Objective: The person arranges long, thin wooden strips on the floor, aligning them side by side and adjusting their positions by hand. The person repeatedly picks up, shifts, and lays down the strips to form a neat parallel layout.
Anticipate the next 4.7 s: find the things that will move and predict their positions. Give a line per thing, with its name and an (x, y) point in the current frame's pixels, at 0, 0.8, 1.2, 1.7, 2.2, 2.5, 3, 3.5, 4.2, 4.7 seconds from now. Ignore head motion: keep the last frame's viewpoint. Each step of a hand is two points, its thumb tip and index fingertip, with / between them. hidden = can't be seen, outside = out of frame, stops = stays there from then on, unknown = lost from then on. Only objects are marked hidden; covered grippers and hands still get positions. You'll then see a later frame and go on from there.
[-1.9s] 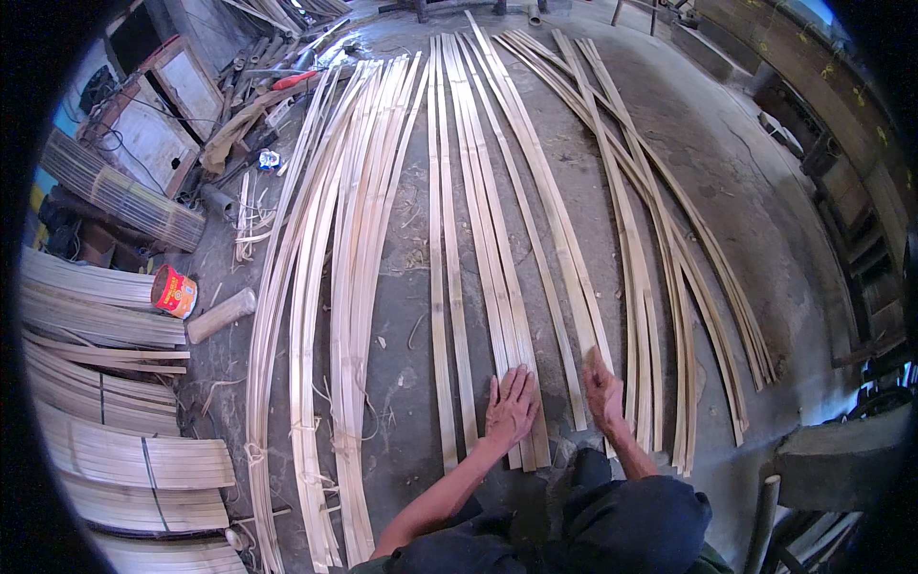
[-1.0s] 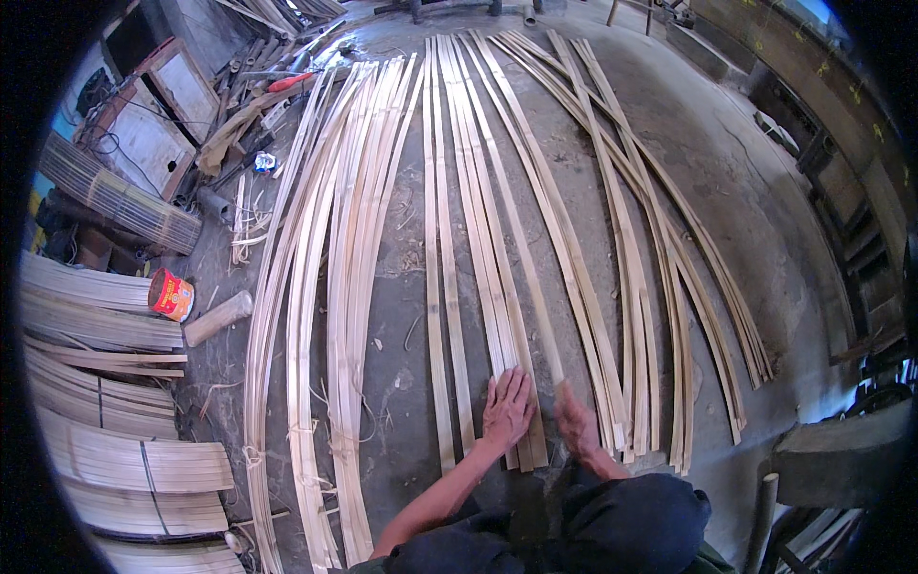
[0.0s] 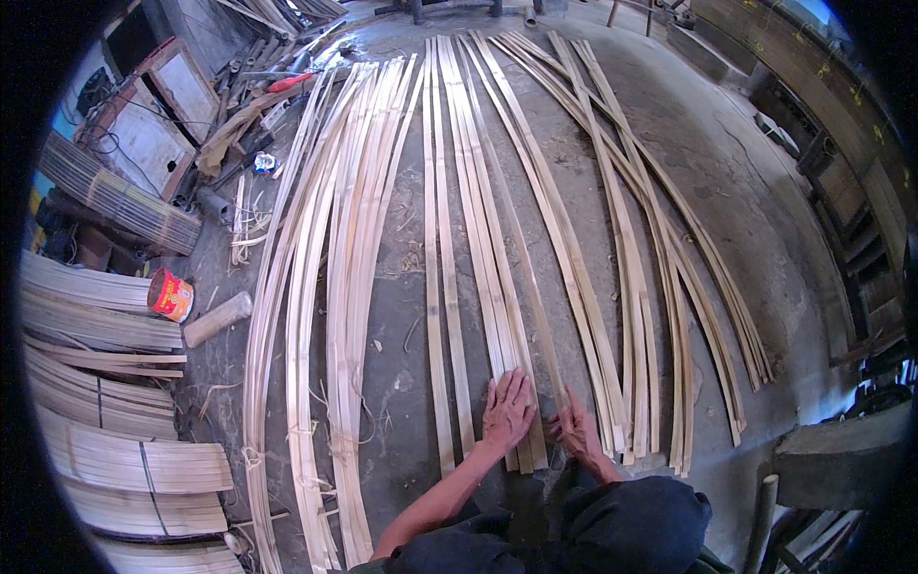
long thin bamboo strip: (521, 244) (516, 243) (517, 243) (476, 247) (472, 250) (452, 247) (426, 249) (415, 261) (421, 254) (421, 254)
left hand: (532, 408)/(526, 377) (531, 408)/(524, 377) (526, 372)/(512, 351) (497, 369)/(484, 349) (489, 377)/(476, 358) (481, 367)/(464, 350) (436, 374)/(421, 358) (428, 390)/(413, 371) (486, 400)/(470, 373) (532, 412)/(526, 381)
right hand: (560, 409)/(566, 388) (553, 415)/(558, 395) (543, 412)/(553, 384) (497, 416)/(506, 388) (493, 424)/(502, 392) (487, 418)/(489, 385) (501, 424)/(496, 410) (518, 412)/(512, 400) (605, 375)/(614, 361) (591, 388)/(604, 367)

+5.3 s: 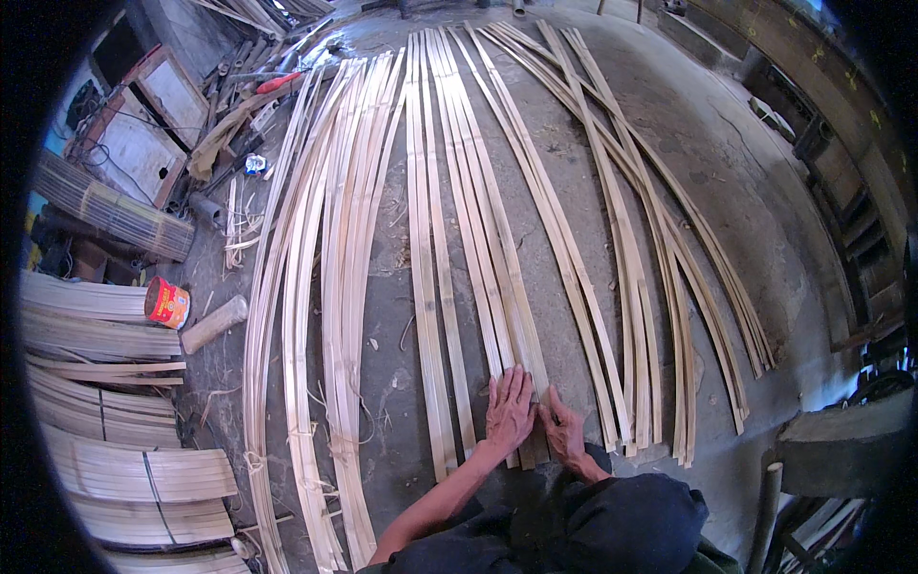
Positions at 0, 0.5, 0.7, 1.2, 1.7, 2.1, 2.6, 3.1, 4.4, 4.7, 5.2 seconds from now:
long thin bamboo strip: (506, 241) (493, 239) (477, 243) (461, 247) (458, 253) (466, 253) (482, 236) stops
long thin bamboo strip: (558, 241) (558, 241) (558, 241) (558, 241) (558, 241) (558, 241) (558, 241) (558, 241) (527, 233) stops
left hand: (534, 407)/(527, 375) (517, 377)/(505, 357) (500, 356)/(490, 343) (487, 381)/(468, 361) (495, 386)/(470, 360) (498, 378)/(477, 349) (521, 350)/(507, 315) (534, 344)/(522, 306) (540, 381)/(534, 353) (544, 377)/(532, 348) (537, 356)/(540, 362)
right hand: (542, 409)/(551, 386) (530, 411)/(540, 386) (512, 415)/(517, 395) (493, 427)/(495, 400) (494, 433)/(498, 397) (506, 427)/(508, 396) (505, 429)/(509, 399) (521, 421)/(523, 390) (549, 402)/(564, 374) (559, 397)/(575, 370) (571, 388)/(580, 370)

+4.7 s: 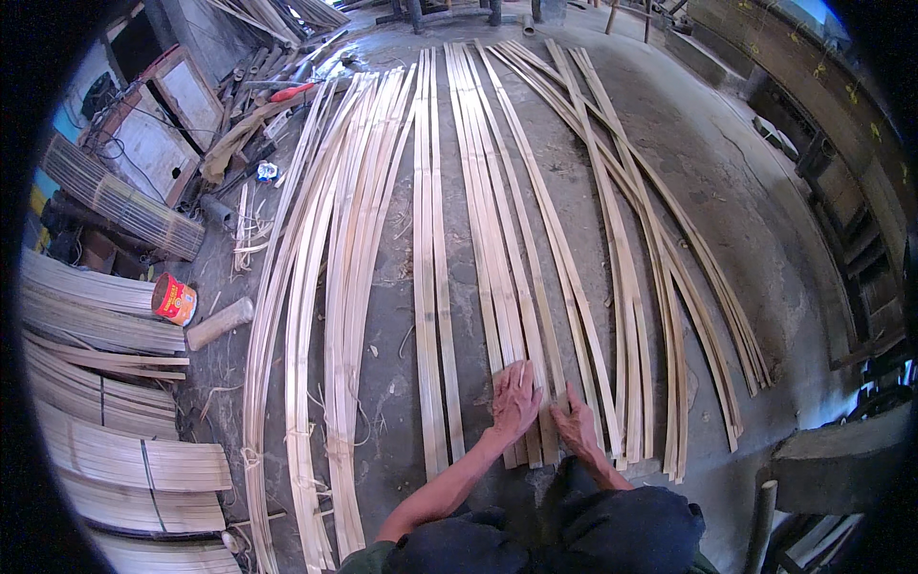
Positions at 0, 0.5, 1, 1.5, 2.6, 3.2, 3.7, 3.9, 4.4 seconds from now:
long thin bamboo strip: (529, 250) (531, 250) (536, 248) (522, 246) (505, 251) (515, 251) (518, 252) (515, 252) (525, 257)
long thin bamboo strip: (511, 250) (505, 249) (500, 247) (486, 246) (471, 250) (472, 253) stops
left hand: (538, 389)/(527, 361) (532, 368)/(535, 375) (532, 380)/(521, 373) (507, 366)/(495, 357) (485, 346)/(487, 347) (487, 355)/(491, 359) (488, 351)/(489, 350) (485, 347)/(486, 347) (489, 362)/(491, 364)
right hand: (553, 409)/(570, 383) (564, 400)/(574, 383) (571, 400)/(580, 380) (536, 392)/(545, 371) (517, 402)/(525, 381) (536, 400)/(543, 377) (540, 403)/(548, 379) (531, 405)/(537, 381) (516, 422)/(522, 402)

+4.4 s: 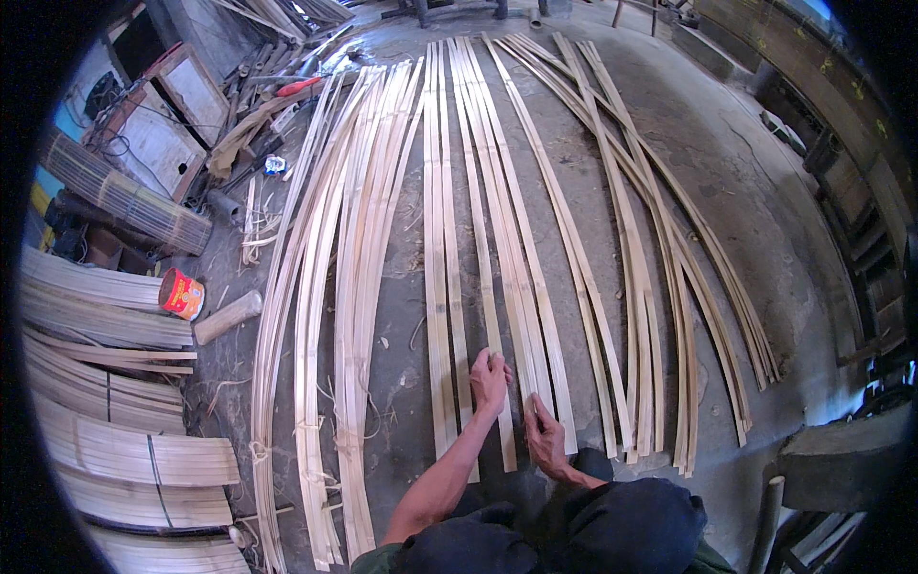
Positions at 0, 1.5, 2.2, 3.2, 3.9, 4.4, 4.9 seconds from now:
long thin bamboo strip: (511, 250) (491, 249) stops
left hand: (499, 354)/(501, 357) (496, 361)/(480, 342) (506, 365)/(485, 343) (545, 359)/(531, 324) (557, 365)/(551, 332) (567, 390)/(564, 357) (567, 389)/(566, 356)
right hand: (526, 415)/(533, 394) (495, 435)/(503, 396) (515, 415)/(521, 388) (545, 409)/(553, 382) (598, 390)/(613, 370) (589, 392)/(605, 369) (580, 382)/(594, 363)

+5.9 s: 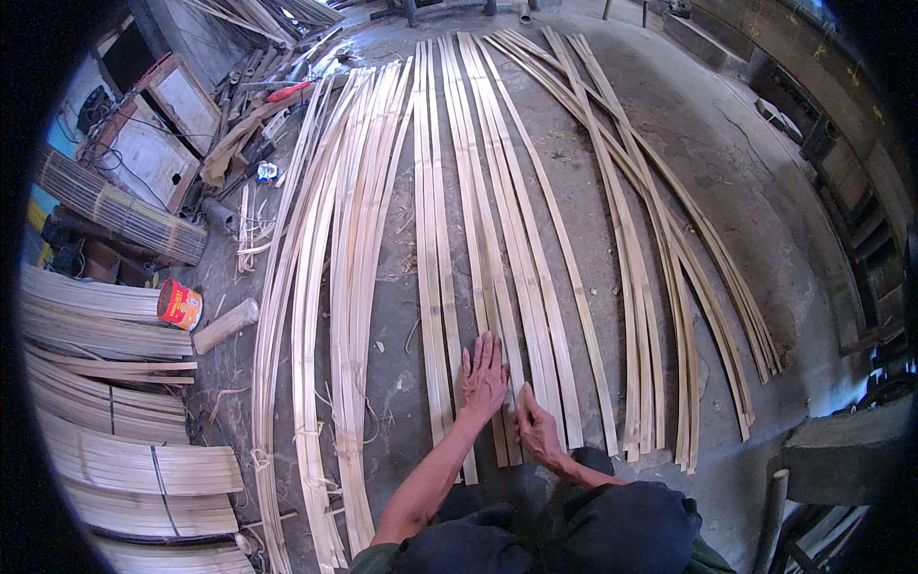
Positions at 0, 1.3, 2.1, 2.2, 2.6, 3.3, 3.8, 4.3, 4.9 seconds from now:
left hand: (506, 366)/(495, 338) (524, 355)/(511, 338) (529, 359)/(504, 335) (531, 361)/(507, 337) (531, 361)/(510, 334) (563, 385)/(559, 352) (565, 393)/(565, 360) (565, 392)/(562, 357) (561, 390)/(555, 356)
right hand: (517, 409)/(525, 384) (528, 411)/(535, 389) (526, 419)/(536, 390) (530, 419)/(538, 392) (597, 406)/(613, 381) (582, 400)/(595, 377) (578, 392)/(590, 371) (576, 395)/(586, 371) (573, 398)/(584, 373)

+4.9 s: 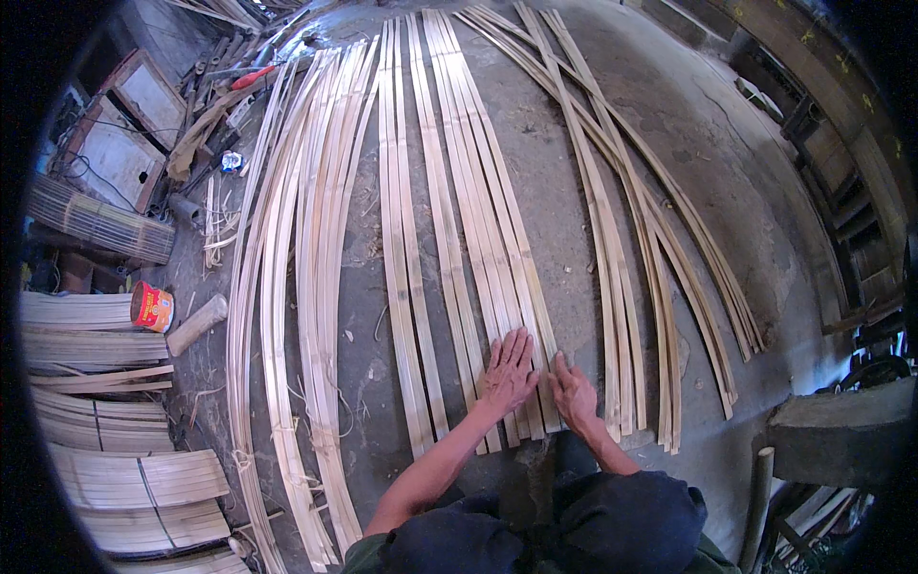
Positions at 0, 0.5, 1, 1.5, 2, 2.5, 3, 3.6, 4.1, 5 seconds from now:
long thin bamboo strip: (522, 230) (519, 224) (528, 223) (522, 223) (529, 217) (469, 226) (462, 226) (431, 229) (425, 233) (434, 243)
left hand: (537, 372)/(530, 337) (542, 364)/(529, 330) (544, 375)/(545, 344) (542, 375)/(542, 347) (537, 370)/(527, 340) (494, 328)/(479, 311) (489, 338)/(473, 317) (456, 349)/(435, 329) (454, 357)/(435, 334) (463, 358)/(441, 337)
right hand: (550, 381)/(561, 355) (552, 381)/(572, 352) (560, 372)/(573, 351) (559, 372)/(568, 354) (561, 376)/(570, 354) (504, 382)/(511, 357) (498, 392)/(503, 364) (467, 403)/(461, 372) (459, 415)/(463, 374) (476, 401)/(483, 367)

